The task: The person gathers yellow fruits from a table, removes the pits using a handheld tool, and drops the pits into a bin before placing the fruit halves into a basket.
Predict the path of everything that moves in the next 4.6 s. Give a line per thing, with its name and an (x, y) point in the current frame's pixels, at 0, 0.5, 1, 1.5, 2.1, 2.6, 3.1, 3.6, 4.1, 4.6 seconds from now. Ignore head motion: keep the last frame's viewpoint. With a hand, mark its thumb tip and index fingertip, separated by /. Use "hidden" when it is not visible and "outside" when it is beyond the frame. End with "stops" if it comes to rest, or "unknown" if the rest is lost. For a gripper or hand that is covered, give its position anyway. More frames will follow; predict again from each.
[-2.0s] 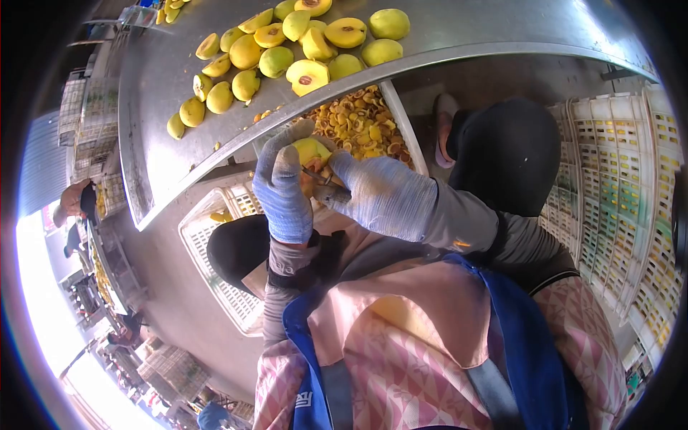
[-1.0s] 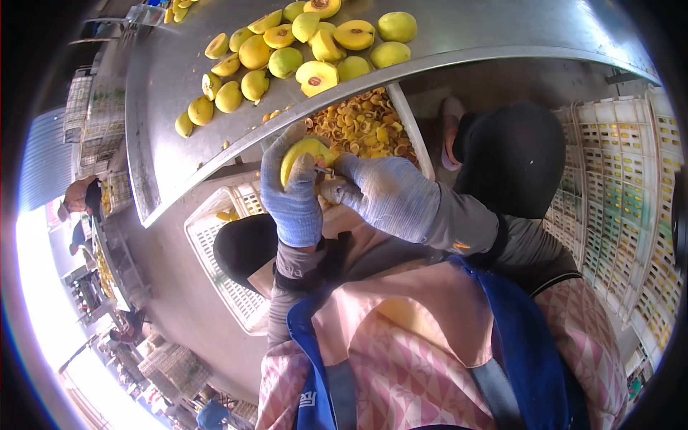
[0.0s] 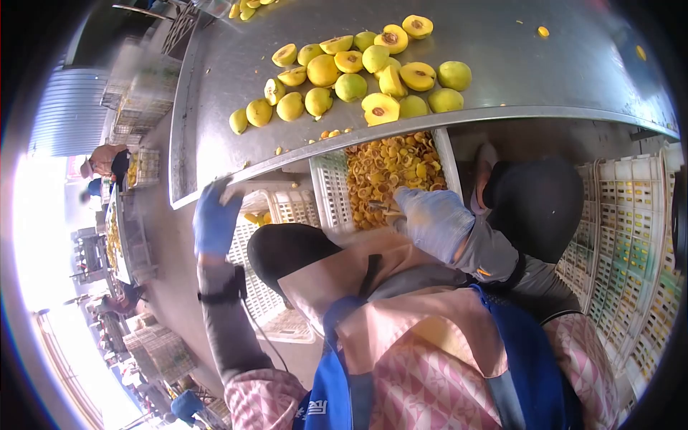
metal pitting tool with wooden handle: (387, 212) (391, 185) (386, 180) (391, 184) (397, 185) (392, 184) (388, 194) stops
yellow peach half: (290, 105) (284, 110) (366, 176) (379, 178) (381, 198) (367, 182) (367, 181) (378, 181) stops
left hand: (239, 195)/(230, 179) (287, 108)/(291, 96) (331, 159)/(368, 143) (348, 157)/(370, 145) (354, 171)/(372, 160) (330, 168)/(358, 148) (331, 163)/(360, 146) (343, 170)/(362, 150) (342, 169)/(365, 153) (349, 167)/(372, 155)
right hand: (396, 219)/(403, 203) (391, 203)/(404, 187) (380, 201)/(397, 186) (384, 203)/(400, 184) (388, 201)/(401, 173) (382, 204)/(395, 178) (383, 217)/(391, 188) (387, 210)/(398, 187) (389, 215)/(398, 188) (390, 216)/(399, 194)

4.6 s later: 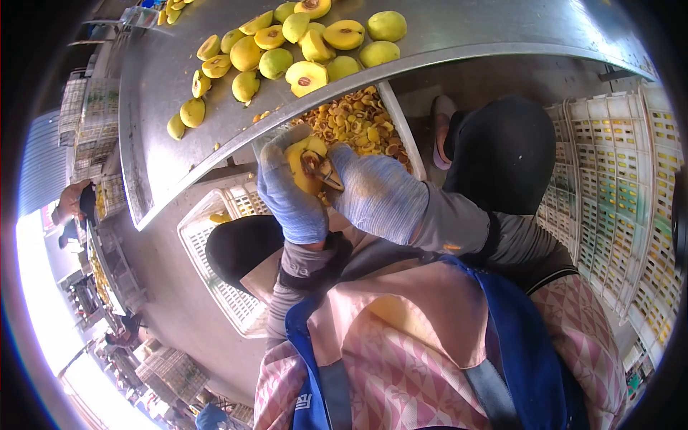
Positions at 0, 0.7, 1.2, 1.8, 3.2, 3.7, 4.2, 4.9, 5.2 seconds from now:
metal pitting tool with wooden handle: (325, 172) (329, 178) (326, 182) (323, 177) (314, 185) (324, 184) (328, 187) (310, 125) (308, 131)
yellow peach half: (306, 162) (309, 167) (309, 162) (316, 157) (300, 166) (267, 191) hidden hidden hidden
yellow peach half: (201, 83) (201, 83) (201, 83) (201, 83) (201, 83) (201, 83) (201, 83) (230, 112) (291, 157)
left hand: (270, 149)/(298, 130) (274, 137)/(320, 135) (275, 147)/(300, 133) (290, 142)/(302, 129) (267, 161)/(286, 142) (220, 188)/(263, 161) (178, 216)/(167, 202) (233, 103)/(231, 93) (254, 130)/(280, 117)
right hand: (329, 193)/(335, 166) (333, 195)/(333, 169) (320, 203)/(324, 174) (320, 213)/(316, 200) (306, 204)/(312, 193) (314, 199)/(329, 196) (321, 201)/(342, 183) (293, 155)/(307, 137) (297, 152)/(300, 121)

